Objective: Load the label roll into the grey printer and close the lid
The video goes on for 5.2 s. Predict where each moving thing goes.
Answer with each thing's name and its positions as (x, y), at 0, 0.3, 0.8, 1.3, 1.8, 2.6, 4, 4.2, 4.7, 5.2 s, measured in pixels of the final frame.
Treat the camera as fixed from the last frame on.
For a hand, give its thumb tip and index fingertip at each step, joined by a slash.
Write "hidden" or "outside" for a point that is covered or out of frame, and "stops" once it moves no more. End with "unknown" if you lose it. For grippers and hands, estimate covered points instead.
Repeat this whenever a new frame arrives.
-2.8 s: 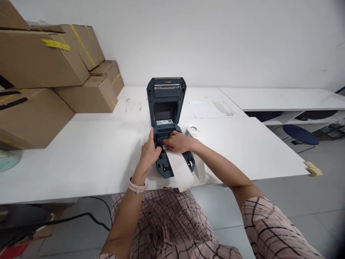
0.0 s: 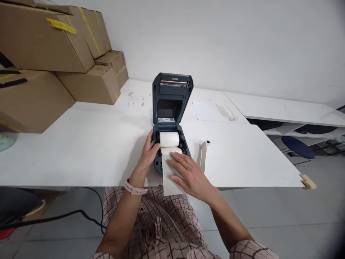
grey label printer with hinged lid: (169, 129) (169, 129) (169, 130) (172, 145) (173, 145) (173, 146) (174, 145) (176, 138) (169, 128) (170, 127)
thick wide white label roll: (169, 140) (170, 139) (178, 183) (178, 183) (178, 183) (178, 184) (179, 184) (179, 184) (179, 184) (167, 139)
left hand: (159, 142)/(154, 128) (162, 145)/(152, 133) (167, 159)/(148, 142) (160, 148)/(145, 137) (164, 154)/(156, 141) (178, 184)/(173, 190) (155, 171)/(152, 150) (148, 146)/(151, 134) (159, 144)/(154, 132) (157, 144)/(155, 133)
right hand: (169, 177)/(165, 162) (171, 179)/(166, 163) (198, 73)/(184, 72) (186, 150)/(192, 136) (185, 155)/(186, 144) (185, 155)/(190, 142) (190, 174)/(196, 152) (190, 156)/(203, 127) (175, 91)/(192, 63) (167, 147)/(156, 127)

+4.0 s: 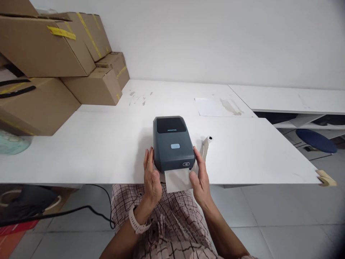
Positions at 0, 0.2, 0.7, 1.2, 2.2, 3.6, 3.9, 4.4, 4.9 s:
grey label printer with hinged lid: (173, 142) (174, 135) (169, 126) (170, 125) (171, 126) (171, 126) (171, 125) (169, 125) (173, 139)
thin narrow white label roll: (208, 141) (208, 141) (208, 141) (208, 141) (208, 141) (169, 143) (170, 142) (176, 171) (176, 171)
thick wide white label roll: (178, 181) (178, 181) (178, 181) (166, 136) (192, 123) stops
left hand: (154, 169)/(152, 148) (147, 144)/(149, 132) (159, 142)/(155, 130) (158, 142)/(156, 131) (158, 142)/(155, 130) (162, 142)/(149, 126) (163, 141)/(150, 127) (149, 132)/(147, 127) (145, 134)/(144, 127)
right hand: (190, 171)/(196, 149) (187, 153)/(200, 122) (171, 87)/(188, 57) (168, 144)/(156, 125) (209, 134)/(205, 120) (167, 172)/(161, 162) (166, 178)/(161, 165) (200, 87)/(200, 70) (193, 133)/(182, 123)

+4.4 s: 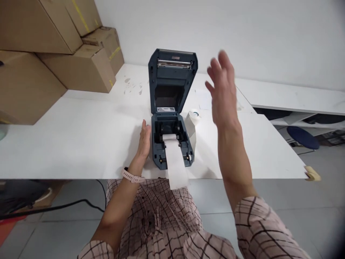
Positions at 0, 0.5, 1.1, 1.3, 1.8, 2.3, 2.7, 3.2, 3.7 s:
grey label printer with hinged lid: (169, 119) (173, 134) (172, 140) (171, 138) (171, 137) (172, 137) (173, 137) (170, 120) (170, 118)
thin narrow white label roll: (170, 138) (170, 138) (170, 138) (170, 138) (180, 177) (179, 176) (179, 176) (179, 176) (167, 140)
left hand: (147, 125)/(144, 120) (143, 127)/(141, 119) (166, 148)/(150, 131) (164, 152)/(151, 136) (182, 172)/(175, 183) (154, 166)/(157, 177) (151, 156)/(149, 136) (163, 133)/(154, 116) (159, 136)/(152, 115)
right hand: (212, 74)/(212, 54) (198, 129)/(186, 117) (187, 149)/(189, 136) (187, 150)/(189, 136) (187, 150)/(189, 136) (172, 159)/(171, 143) (185, 162)/(197, 137) (187, 98)/(199, 70) (164, 139)/(160, 137)

